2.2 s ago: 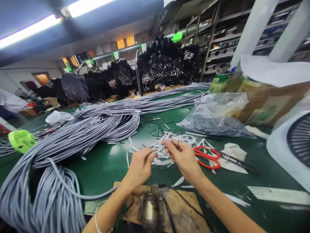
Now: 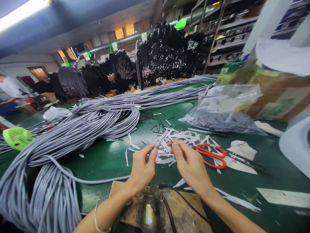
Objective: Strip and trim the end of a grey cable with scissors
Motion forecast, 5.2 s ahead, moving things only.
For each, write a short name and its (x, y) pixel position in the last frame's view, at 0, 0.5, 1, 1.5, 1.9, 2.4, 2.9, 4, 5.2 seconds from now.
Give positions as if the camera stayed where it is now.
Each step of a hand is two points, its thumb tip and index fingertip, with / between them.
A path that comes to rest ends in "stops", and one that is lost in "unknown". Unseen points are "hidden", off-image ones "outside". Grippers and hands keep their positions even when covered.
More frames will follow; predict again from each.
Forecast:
grey cable: (99, 182) (100, 181) (98, 184) (93, 188) (90, 192) (91, 194) (93, 190) (90, 196) (88, 200)
left hand: (157, 150)/(161, 148) (157, 152)/(162, 145) (159, 156)/(164, 150) (157, 156)/(160, 150) (155, 156)/(158, 151) (151, 152)/(152, 150) (153, 156)/(157, 154) (150, 152)/(154, 157) (159, 155)/(155, 170)
right hand: (169, 144)/(166, 149) (165, 151)/(167, 164) (165, 155)/(165, 163) (164, 153)/(165, 163) (161, 161)/(160, 168) (163, 153)/(164, 159) (162, 153)/(166, 167) (162, 151)/(163, 157) (157, 152)/(155, 155)

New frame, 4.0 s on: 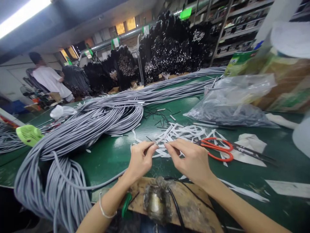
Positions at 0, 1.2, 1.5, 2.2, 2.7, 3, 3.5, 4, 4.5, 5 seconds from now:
grey cable: (99, 186) (98, 188) (99, 188) (97, 188) (93, 195) (96, 195) (101, 186) stops
left hand: (155, 145)/(158, 150) (164, 147)/(160, 162) (168, 152)/(173, 161) (163, 144)/(162, 152) (155, 143)/(155, 151) (164, 151)/(168, 155) (161, 151)/(167, 153) (159, 149)/(164, 152) (161, 149)/(163, 157) (158, 149)/(161, 147)
right hand: (167, 144)/(168, 150) (162, 145)/(160, 148) (171, 135)/(166, 140) (159, 158)/(158, 166) (175, 148)/(173, 154) (170, 149)/(167, 152) (166, 148)/(178, 160) (168, 141)/(170, 151) (172, 143)/(168, 143) (167, 149)/(172, 163)

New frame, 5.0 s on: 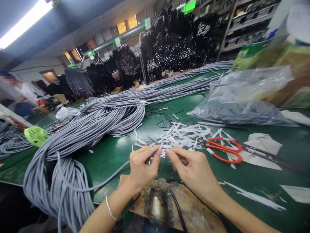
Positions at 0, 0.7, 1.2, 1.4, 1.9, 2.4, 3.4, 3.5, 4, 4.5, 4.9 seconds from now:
grey cable: (99, 186) (99, 186) (102, 181) (101, 179) (100, 184) (98, 184) (91, 187) (91, 188) (91, 191) stops
red-handled scissors: (220, 148) (220, 148) (220, 148) (220, 148) (220, 148) (220, 148) (165, 149) (166, 150) (167, 141) (166, 148) (167, 148)
left hand: (158, 151)/(162, 148) (162, 152)/(164, 156) (159, 148)/(161, 148) (164, 159)/(170, 160) (155, 150)/(163, 147) (153, 146)/(157, 141) (150, 144)/(155, 150) (151, 144)/(155, 149) (160, 153)/(159, 140) (151, 143)/(157, 144) (150, 141)/(150, 148)
right hand: (168, 150)/(173, 165) (170, 148)/(168, 152) (168, 149)/(171, 162) (174, 149)/(171, 158) (158, 163)/(171, 173) (196, 153)/(190, 153) (166, 145)/(165, 143) (165, 146)/(166, 145) (154, 141)/(165, 141) (153, 147)/(164, 149) (154, 146)/(166, 150)

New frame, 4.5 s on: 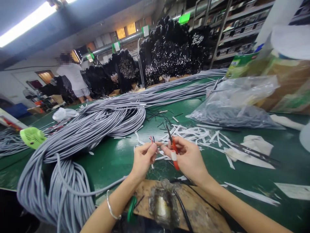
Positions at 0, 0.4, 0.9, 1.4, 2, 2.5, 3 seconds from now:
grey cable: (99, 192) (99, 191) (98, 193) (98, 193) (99, 188) (98, 190) outside
red-handled scissors: (173, 148) (174, 148) (174, 155) (172, 158) (175, 158) (178, 160) (212, 148)
left hand: (157, 144)/(162, 145) (155, 142)/(155, 149) (153, 145)/(152, 144) (151, 149)/(157, 152) (154, 148)/(157, 148) (155, 148)/(157, 148) outside
right hand: (159, 148)/(169, 150) (159, 147)/(171, 151) (162, 149)/(174, 156) (159, 152)/(176, 160) (165, 153)/(173, 158) (171, 152)/(178, 162) (186, 133)/(197, 149)

